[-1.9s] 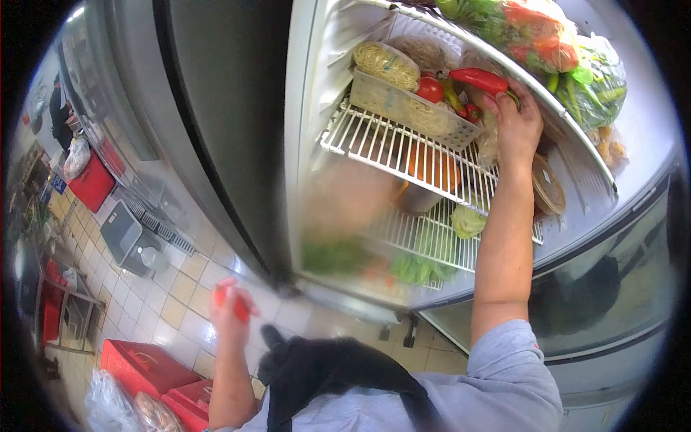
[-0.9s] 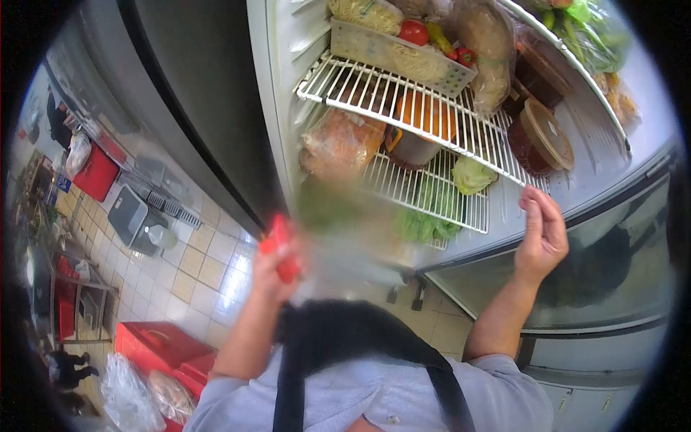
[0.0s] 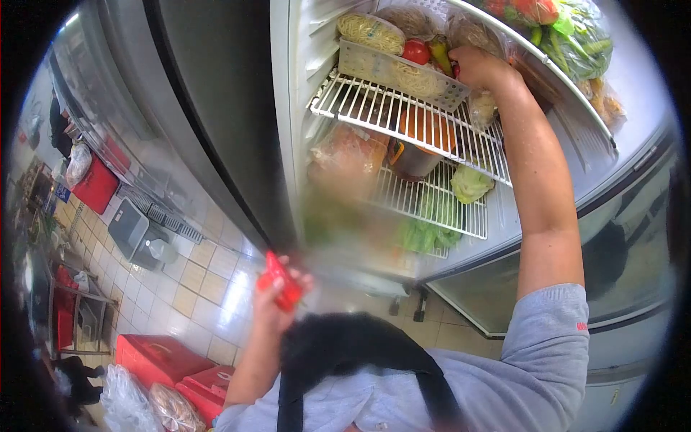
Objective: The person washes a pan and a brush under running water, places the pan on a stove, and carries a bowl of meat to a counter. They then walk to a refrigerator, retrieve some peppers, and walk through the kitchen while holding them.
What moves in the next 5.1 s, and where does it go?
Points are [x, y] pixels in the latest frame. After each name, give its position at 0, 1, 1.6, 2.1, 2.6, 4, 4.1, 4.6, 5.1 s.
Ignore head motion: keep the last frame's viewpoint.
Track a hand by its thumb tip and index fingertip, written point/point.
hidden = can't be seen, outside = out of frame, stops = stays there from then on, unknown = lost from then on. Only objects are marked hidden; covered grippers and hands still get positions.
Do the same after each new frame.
bunch of red peppers: [281, 283] [405, 259] [395, 259] [299, 276] [255, 341] [274, 351] [278, 352] [283, 337] [268, 343]
red pepper: [457, 68] [424, 248] hidden hidden hidden hidden hidden hidden hidden
glass refrigerator door: [594, 270] [594, 270] [594, 270] [542, 292] [546, 289] [541, 342] [535, 345] [533, 370] [489, 381]
left hand: [280, 277]/[283, 256] [423, 272]/[423, 246] [404, 260]/[408, 238] [310, 276]/[304, 267] [264, 347]/[257, 346] [282, 355]/[276, 350] [286, 357]/[280, 352] [288, 333]/[283, 337] [274, 350]/[269, 342]
right hand: [457, 68]/[451, 54] [436, 266]/[443, 250] [481, 260]/[483, 250] [621, 326]/[614, 325] [621, 325]/[609, 322] [526, 403]/[516, 407] [511, 405]/[500, 410] [458, 400]/[450, 401] [409, 386]/[403, 388]

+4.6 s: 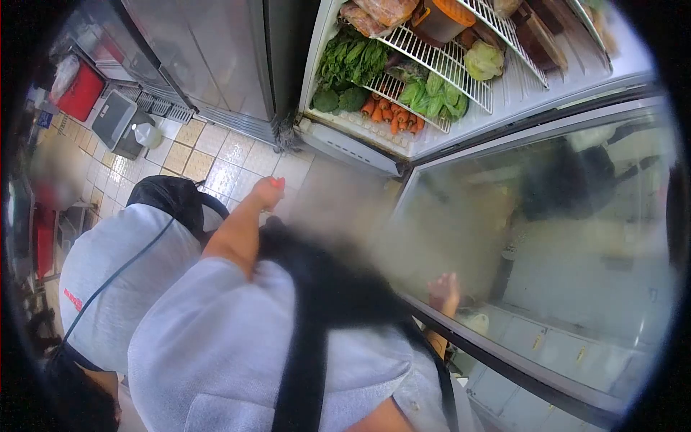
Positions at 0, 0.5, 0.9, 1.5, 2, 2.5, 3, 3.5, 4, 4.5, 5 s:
bunch of red peppers: [278, 185] [259, 198] hidden hidden hidden hidden hidden hidden hidden hidden [79, 329]
glass refrigerator door: [534, 248] [503, 231] [473, 213] [381, 49] hidden hidden hidden hidden hidden hidden hidden
left hand: [284, 179]/[277, 187] [264, 206]/[259, 198] [241, 189]/[238, 193] [218, 144]/[215, 147] [172, 140]/[169, 148] [139, 152]/[138, 159] [121, 188]/[122, 196] [119, 209]/[122, 217] [72, 244]/[75, 250] [104, 237]/[108, 235] [76, 325]/[80, 330]
right hand: [457, 275]/[449, 276] [414, 240]/[406, 243] [369, 196]/[365, 186] [335, 109]/[332, 112] [294, 77]/[295, 82] [210, 61]/[215, 65] [170, 79]/[174, 81] [128, 94]/[131, 96] [67, 158]/[70, 158] [41, 258]/[42, 260] [47, 300]/[50, 300]

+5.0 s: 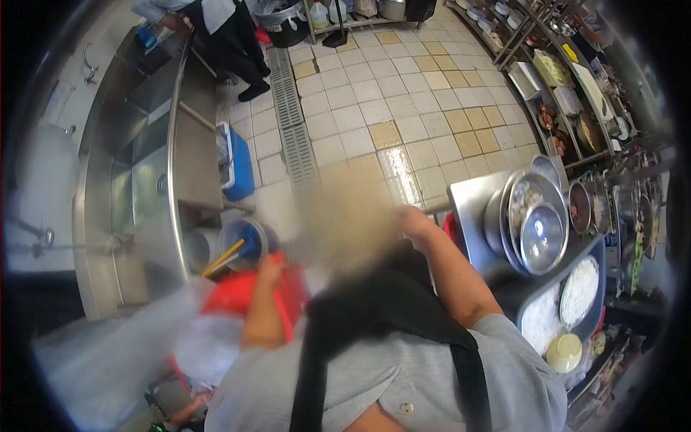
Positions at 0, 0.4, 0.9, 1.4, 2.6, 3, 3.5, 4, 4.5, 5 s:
bunch of red peppers: [276, 262] [288, 181] [291, 149] [392, 1] outside outside outside outside outside outside
left hand: [286, 261]/[280, 255] [297, 180]/[291, 180] [294, 144]/[289, 146] outside/[394, 2] outside outside outside outside outside outside
right hand: [389, 219]/[391, 214] [409, 119]/[412, 121] [449, 149]/[449, 151] [466, 107]/[465, 112] [503, 36]/[504, 39] outside/[489, 1] outside outside stops

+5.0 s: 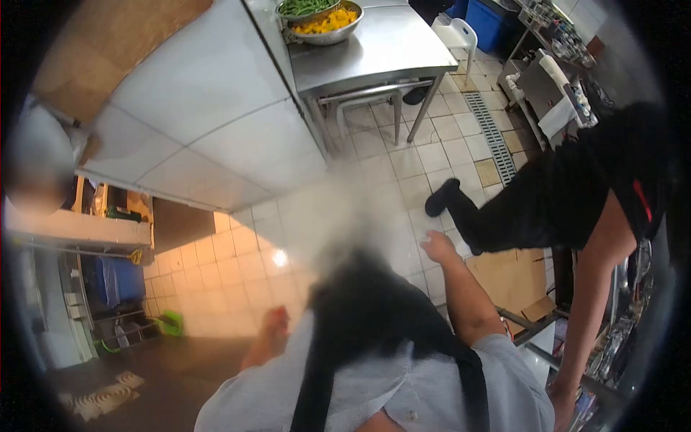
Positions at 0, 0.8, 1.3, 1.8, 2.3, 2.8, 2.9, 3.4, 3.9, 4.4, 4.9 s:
bunch of red peppers: [279, 318] [435, 56] [423, 26] [416, 25] [405, 12] [402, 10] [400, 11] [437, 5] [445, 15] outside outside
left hand: [286, 314]/[282, 312] [448, 65]/[442, 60] [434, 25]/[427, 24] [419, 21]/[414, 21] [406, 8]/[398, 8] [401, 6]/[394, 7] [397, 6]/[391, 8] [437, 2]/[430, 2] [447, 15]/[447, 16] outside outside
right hand: [420, 240]/[426, 230] [500, 137]/[504, 138] [506, 187]/[508, 194] [531, 101]/[531, 102] [518, 67]/[519, 70] [511, 53]/[511, 57] [509, 46]/[510, 49] [505, 38]/[505, 39] outside [483, 17]/[484, 17] outside

